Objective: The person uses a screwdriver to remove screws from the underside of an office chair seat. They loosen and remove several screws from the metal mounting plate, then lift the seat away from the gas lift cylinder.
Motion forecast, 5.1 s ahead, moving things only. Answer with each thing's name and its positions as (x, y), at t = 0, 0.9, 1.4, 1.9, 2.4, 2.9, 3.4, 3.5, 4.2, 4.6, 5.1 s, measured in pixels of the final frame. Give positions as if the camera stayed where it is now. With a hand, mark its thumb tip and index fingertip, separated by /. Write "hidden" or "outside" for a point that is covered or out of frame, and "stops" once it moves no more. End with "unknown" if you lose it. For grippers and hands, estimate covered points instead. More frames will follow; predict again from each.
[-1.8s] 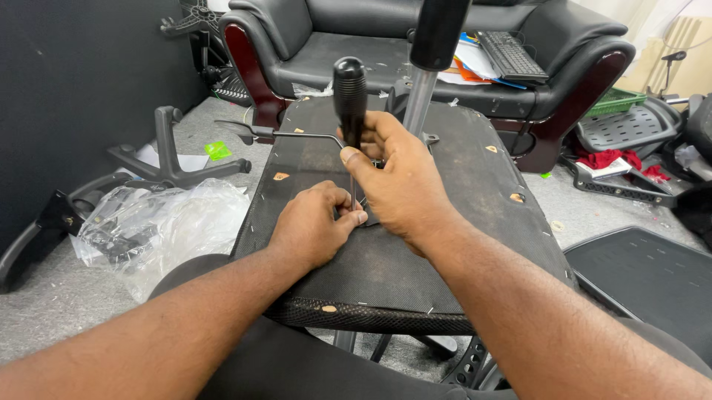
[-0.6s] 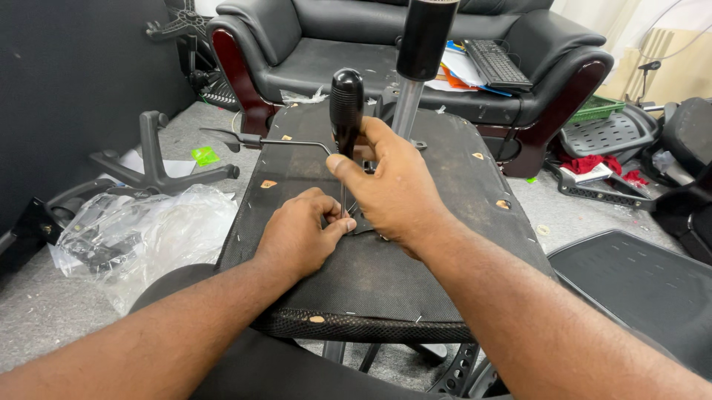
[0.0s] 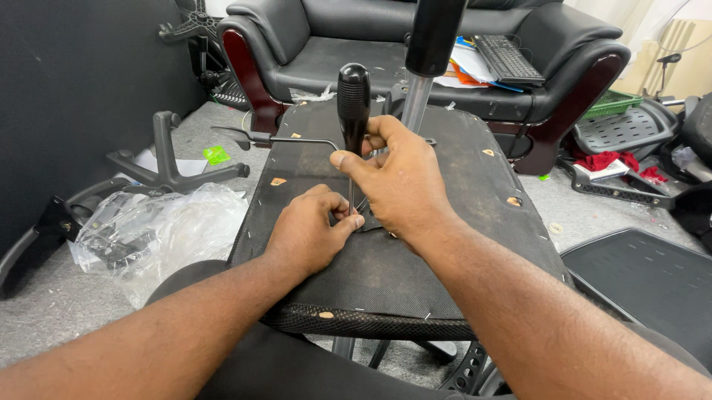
black-handled screwdriver: (353, 129) (346, 133) (345, 131) (349, 128) (346, 130) (355, 130) (351, 136) (350, 141) (368, 139) (359, 137) (353, 139)
right hand: (341, 161)/(355, 140) (329, 156)/(333, 134) (336, 154)/(335, 136) (344, 158)/(354, 135) (344, 159)/(349, 135) (348, 154)/(352, 130) (343, 162)/(349, 145) (342, 166)/(350, 146) (349, 164)/(358, 154) (344, 163)/(355, 150) (344, 160)/(358, 135)

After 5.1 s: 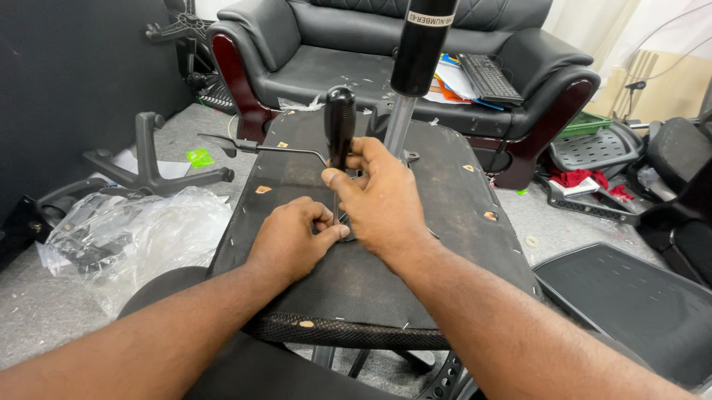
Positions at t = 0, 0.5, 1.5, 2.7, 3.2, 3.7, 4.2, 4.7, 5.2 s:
right hand: (329, 171)/(343, 146) (329, 168)/(334, 148) (336, 177)/(344, 153) (330, 170)/(340, 151) (332, 168)/(341, 157) (322, 174)/(338, 162) (318, 176)/(349, 166) (322, 174)/(329, 143) (321, 177)/(325, 153)

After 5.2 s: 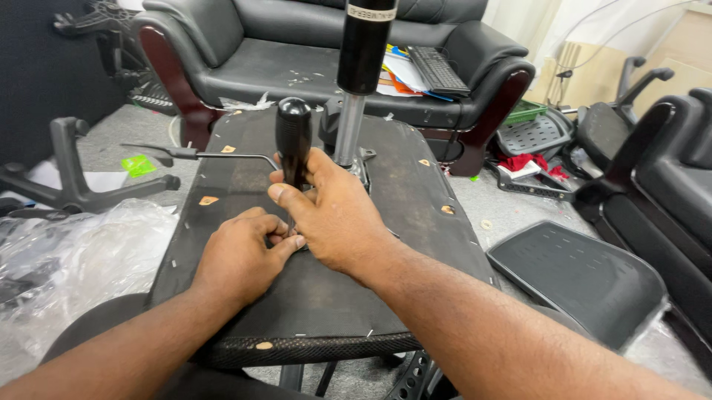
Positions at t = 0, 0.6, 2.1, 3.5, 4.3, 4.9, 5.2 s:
black-handled screwdriver: (293, 160) (280, 168) (283, 155) (289, 155) (295, 160) (292, 154) (291, 154)
right hand: (277, 192)/(281, 165) (266, 197)/(280, 189) (272, 184)/(286, 167) (272, 182)/(292, 173) (281, 182)/(292, 179) (286, 183)/(295, 180) (286, 185)/(295, 172)

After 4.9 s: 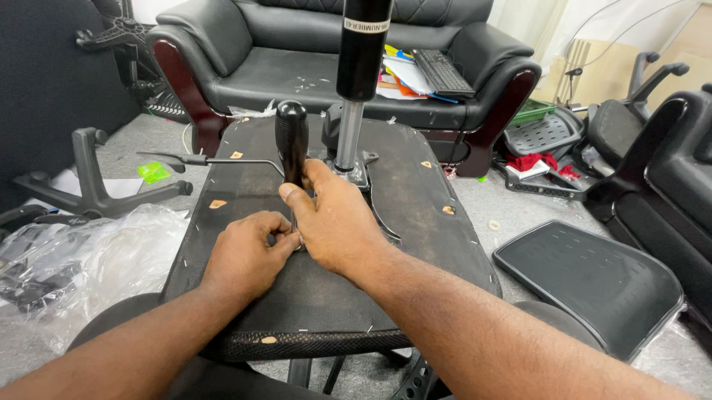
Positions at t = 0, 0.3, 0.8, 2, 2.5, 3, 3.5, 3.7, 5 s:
left hand: (299, 238)/(286, 236) (298, 239)/(286, 237) (295, 238)/(288, 224) (284, 239)/(282, 236) (293, 237)/(290, 233) stops
right hand: (287, 191)/(296, 188) (287, 194)/(296, 180) (281, 215)/(305, 174) (280, 229)/(305, 172) (268, 224)/(303, 164) (291, 215)/(308, 170) (295, 227)/(316, 175) (297, 228)/(318, 175) (294, 225)/(310, 172)

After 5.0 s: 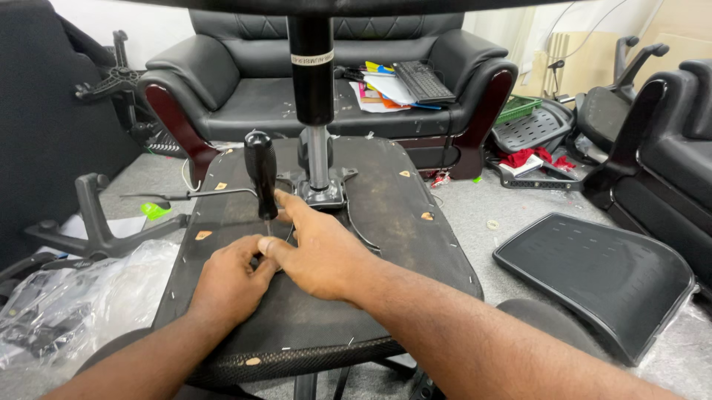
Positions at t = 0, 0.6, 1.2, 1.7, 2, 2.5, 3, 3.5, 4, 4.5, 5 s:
left hand: (276, 260)/(271, 249) (276, 257)/(272, 243) (276, 257)/(271, 248) (278, 256)/(273, 246) (281, 259)/(272, 254) (284, 261)/(270, 261) stops
right hand: (269, 247)/(283, 193) (264, 238)/(278, 191) (263, 242)/(279, 192) (266, 234)/(278, 187) (268, 224)/(273, 193) (268, 215)/(270, 199) (259, 219)/(274, 200) (258, 223)/(280, 204) (252, 221)/(261, 212) (244, 223)/(261, 199) (247, 220)/(249, 197)

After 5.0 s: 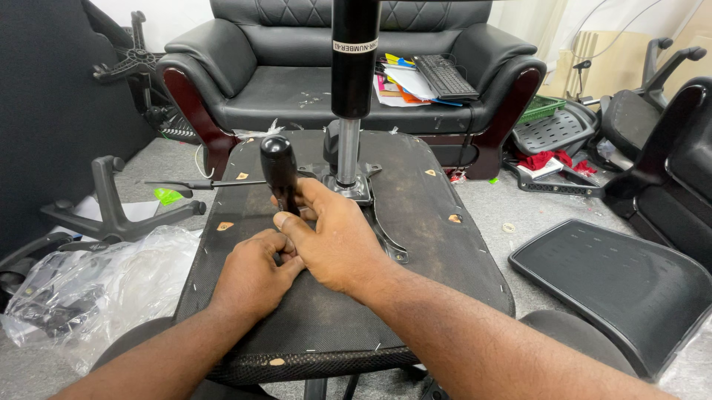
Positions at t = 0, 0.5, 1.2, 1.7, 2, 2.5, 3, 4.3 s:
right hand: (275, 216)/(276, 192) (278, 216)/(294, 196) (288, 212)/(296, 189) (286, 211)/(298, 187) (289, 212)/(300, 190) (286, 212)/(300, 189) (287, 213)/(300, 190) (278, 212)/(291, 190)

